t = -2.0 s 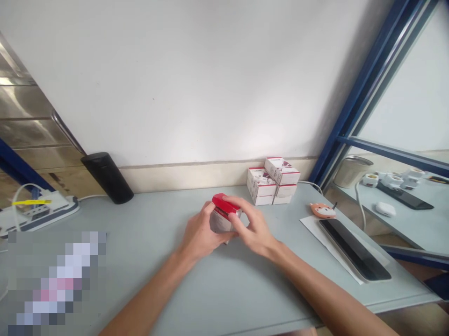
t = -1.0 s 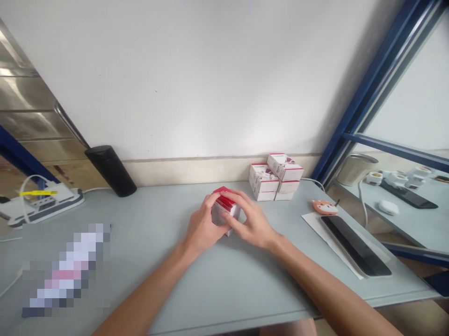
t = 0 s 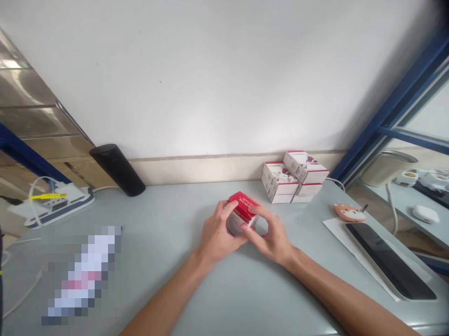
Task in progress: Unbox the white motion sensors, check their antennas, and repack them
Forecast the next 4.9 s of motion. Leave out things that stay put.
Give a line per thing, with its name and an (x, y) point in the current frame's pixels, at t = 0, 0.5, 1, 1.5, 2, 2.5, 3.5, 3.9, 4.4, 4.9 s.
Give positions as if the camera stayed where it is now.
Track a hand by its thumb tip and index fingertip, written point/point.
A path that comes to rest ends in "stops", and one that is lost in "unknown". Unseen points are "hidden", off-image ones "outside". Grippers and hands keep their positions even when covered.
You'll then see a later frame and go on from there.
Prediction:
red and white cardboard box: (241, 215) (239, 214) (240, 214) (241, 214) (244, 216) (240, 218) (251, 229) (243, 215) (242, 212) (242, 211)
left hand: (247, 230)/(238, 205) (244, 228)/(237, 205) (247, 231)/(236, 200) (247, 228)/(234, 209) (246, 226)/(237, 201) (242, 229)/(242, 198) (251, 237)/(242, 221) (245, 224)/(232, 222) (243, 221)/(232, 221) (242, 219)/(231, 212)
right hand: (245, 227)/(247, 211) (244, 225)/(242, 214) (247, 225)/(244, 210) (280, 187)/(279, 175) (278, 191)/(273, 183) (257, 218)/(250, 201) (265, 194)/(262, 199) (280, 190)/(275, 178) (282, 187)/(280, 175) (283, 184)/(280, 179)

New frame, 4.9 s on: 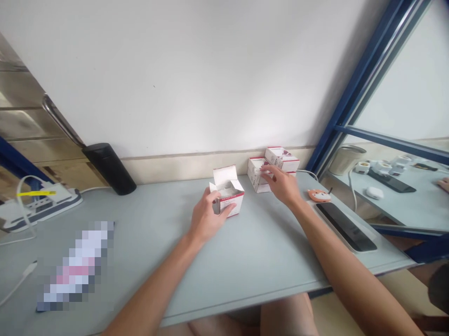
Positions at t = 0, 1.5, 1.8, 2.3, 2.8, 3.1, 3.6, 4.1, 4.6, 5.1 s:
red and white cardboard box: (229, 197) (241, 187) (238, 185) (234, 182) (236, 181) (238, 182) (237, 184) (238, 185) (236, 187) (238, 189)
left hand: (230, 204)/(220, 198) (233, 203)/(236, 189) (229, 203)/(237, 194) (228, 199)/(236, 189) (229, 199)/(237, 191) (231, 201)/(239, 190) (232, 200)/(232, 185) (232, 201)/(238, 187) (233, 198)/(224, 183) (233, 201)/(229, 185)
right hand: (264, 174)/(262, 171) (271, 176)/(260, 168) (278, 173)/(267, 168) (246, 183)/(240, 179) (250, 184)/(247, 184) (249, 186)/(249, 172) (250, 179)/(239, 174) (243, 183)/(239, 178) (245, 182)/(242, 178) (243, 183)/(246, 182)

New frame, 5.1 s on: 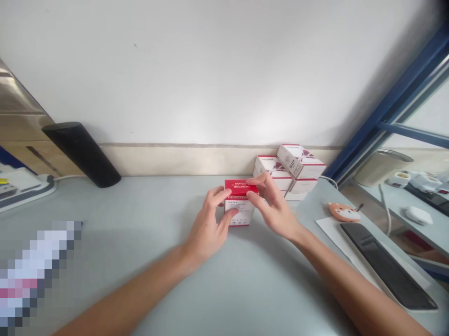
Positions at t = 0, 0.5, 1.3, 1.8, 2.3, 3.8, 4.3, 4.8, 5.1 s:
red and white cardboard box: (239, 203) (223, 196) (200, 185) (189, 183) (184, 187) stops
red and white cardboard box: (272, 170) (272, 170) (272, 170) (267, 173) (252, 177) (231, 203) (241, 208) stops
left hand: (231, 211)/(228, 191) (205, 187)/(202, 178) (209, 202)/(219, 191) (195, 206)/(204, 194) (213, 202)/(222, 192) (225, 204)/(224, 186) (231, 210)/(231, 195) (228, 207)/(227, 191) (230, 209)/(228, 193)
right hand: (248, 191)/(251, 189) (230, 216)/(234, 182) (259, 188)/(250, 171) (265, 189)/(258, 173) (255, 189)/(250, 175) (240, 209)/(244, 188) (253, 193)/(252, 192) (241, 206)/(241, 185) (241, 206)/(243, 190)

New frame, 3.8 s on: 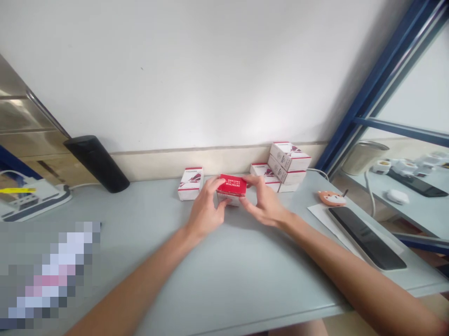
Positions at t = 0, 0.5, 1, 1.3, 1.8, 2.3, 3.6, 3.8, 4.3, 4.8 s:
red and white cardboard box: (231, 190) (239, 194) (236, 192) (238, 194) (248, 198) (244, 200) (240, 200) (240, 196) (236, 194) (235, 197)
left hand: (226, 197)/(225, 180) (232, 202)/(231, 187) (230, 200)/(227, 184) (231, 202)/(229, 185) (242, 211)/(246, 203) (241, 211)/(244, 208) (237, 207)/(253, 203) (234, 204)/(249, 198) (231, 201)/(243, 196) (233, 205)/(248, 199)
right hand: (240, 199)/(242, 182) (249, 185)/(249, 185) (240, 197)/(239, 180) (240, 197)/(241, 184) (266, 173)/(264, 193) (255, 178)/(250, 175) (250, 182)/(248, 183) (251, 182)/(250, 183) (250, 194)/(240, 189) (240, 194)/(241, 191)

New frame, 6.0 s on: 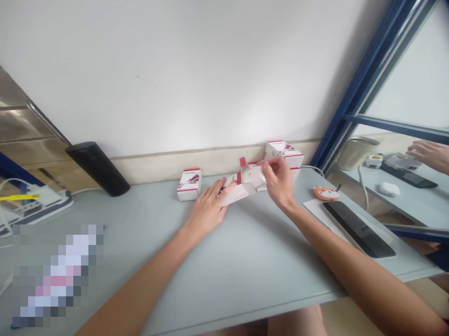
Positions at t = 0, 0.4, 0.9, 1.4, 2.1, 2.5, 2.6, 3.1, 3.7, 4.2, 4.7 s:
red and white cardboard box: (231, 191) (222, 189) (221, 193) (216, 195) stops
white motion sensor with antenna: (255, 177) (257, 171) (254, 185) (239, 190) (238, 205) (240, 206) (235, 202) (232, 197) (233, 197) (245, 212) (244, 212)
clear plastic bag: (257, 176) (258, 171) (252, 183) (240, 188) (242, 186) (272, 167) (274, 159) (250, 168) (222, 179) stops
left hand: (223, 202)/(234, 184) (224, 201)/(229, 184) (227, 199)/(231, 190) (238, 202)/(232, 190) (233, 188)/(244, 190) (237, 198)/(244, 195) (232, 193)/(240, 194) (226, 190)/(238, 187) (226, 191)/(239, 187) (236, 202)/(255, 203) (235, 203)/(254, 208)
right hand: (265, 163)/(267, 167) (280, 164)/(283, 166) (272, 185)/(282, 185) (256, 174)/(255, 174) (250, 169)/(252, 181) (286, 152)/(286, 156) (282, 155)/(284, 155) (253, 169)/(242, 172) (243, 172)/(250, 192) (314, 133)/(299, 154) (321, 131)/(306, 152)

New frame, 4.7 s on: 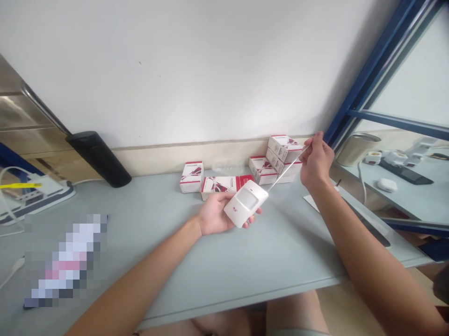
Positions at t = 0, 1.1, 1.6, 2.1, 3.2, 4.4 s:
white motion sensor with antenna: (246, 203) (245, 209) (244, 211) (243, 210) (235, 201) (238, 203)
left hand: (238, 194)/(257, 199) (237, 202)/(253, 198) (237, 197)/(253, 198) (238, 192)/(252, 199) (230, 185)/(245, 192) (234, 187)/(249, 195)
right hand: (326, 124)/(310, 146) (337, 136)/(324, 151) unknown

